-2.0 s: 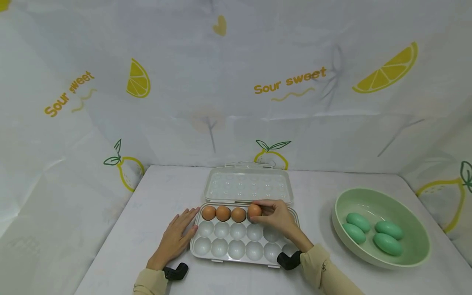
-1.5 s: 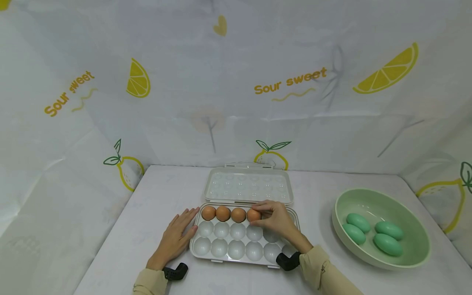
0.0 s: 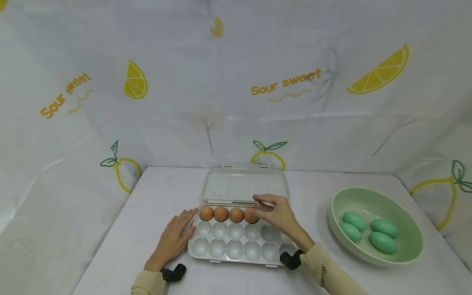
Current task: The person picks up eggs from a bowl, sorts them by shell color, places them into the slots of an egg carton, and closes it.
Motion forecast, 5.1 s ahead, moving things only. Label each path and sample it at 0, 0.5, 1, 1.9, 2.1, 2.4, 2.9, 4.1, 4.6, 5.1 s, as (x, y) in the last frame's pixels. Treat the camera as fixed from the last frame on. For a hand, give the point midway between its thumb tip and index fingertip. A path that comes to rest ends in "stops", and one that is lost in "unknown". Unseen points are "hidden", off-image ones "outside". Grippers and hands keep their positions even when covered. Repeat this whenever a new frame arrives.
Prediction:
green egg: (350, 231) (350, 231) (350, 231) (350, 231) (350, 231) (350, 231) (351, 232) (354, 220) (358, 213) (351, 210)
right hand: (258, 206) (282, 196) (324, 196) (360, 216) (359, 223) (356, 229) (351, 233) (357, 219) (362, 214) (356, 209)

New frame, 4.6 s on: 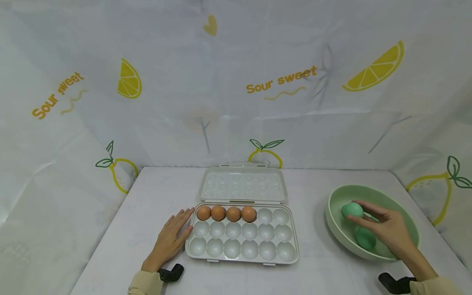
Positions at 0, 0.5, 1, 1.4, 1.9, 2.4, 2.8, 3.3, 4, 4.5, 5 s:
green egg: (354, 211) (347, 207) (335, 204) (321, 202) (299, 200) (280, 200) (259, 204) (233, 207) (209, 218) (202, 226) (201, 227)
right hand: (359, 211) (352, 206) (340, 205) (326, 203) (304, 201) (284, 202) (262, 205) (234, 210) (210, 219) (204, 228) (202, 228)

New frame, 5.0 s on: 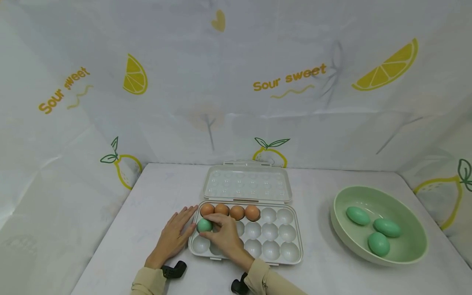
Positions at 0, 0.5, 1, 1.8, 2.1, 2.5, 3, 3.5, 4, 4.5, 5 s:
right hand: (205, 227) (206, 227) (210, 221) (231, 213) (241, 209) (257, 204) (282, 199) (312, 197) (334, 199) (352, 202) (359, 207)

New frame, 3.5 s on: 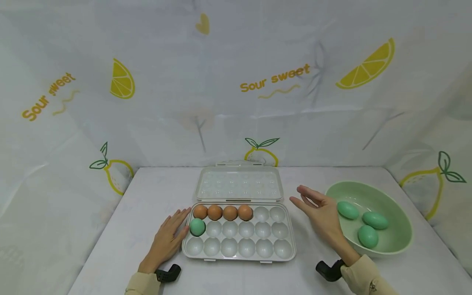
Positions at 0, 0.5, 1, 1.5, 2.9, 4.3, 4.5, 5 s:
green egg: (348, 210) (348, 210) (348, 210) (348, 210) (338, 209) (332, 196) (327, 194) (298, 193)
right hand: (302, 194) (323, 195) (341, 198) (347, 202) (340, 209) (338, 194) (333, 191) (304, 193)

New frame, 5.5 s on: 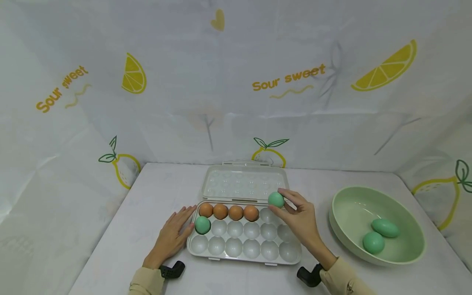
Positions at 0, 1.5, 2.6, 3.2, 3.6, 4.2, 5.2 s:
green egg: (276, 200) (223, 220) (219, 227) stops
right hand: (280, 201) (225, 222) (221, 228) (221, 228) (221, 226) (231, 221) (282, 202)

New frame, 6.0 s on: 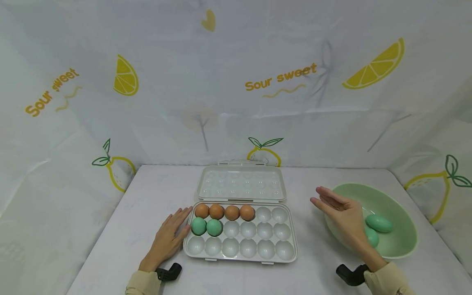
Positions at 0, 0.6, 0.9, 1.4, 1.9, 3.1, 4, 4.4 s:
green egg: (371, 238) (371, 238) (371, 238) (371, 238) (371, 238) (361, 236) (353, 210) (349, 203)
right hand: (324, 195) (353, 203) (366, 206) (375, 217) (370, 232) (364, 238) (360, 210) (355, 203)

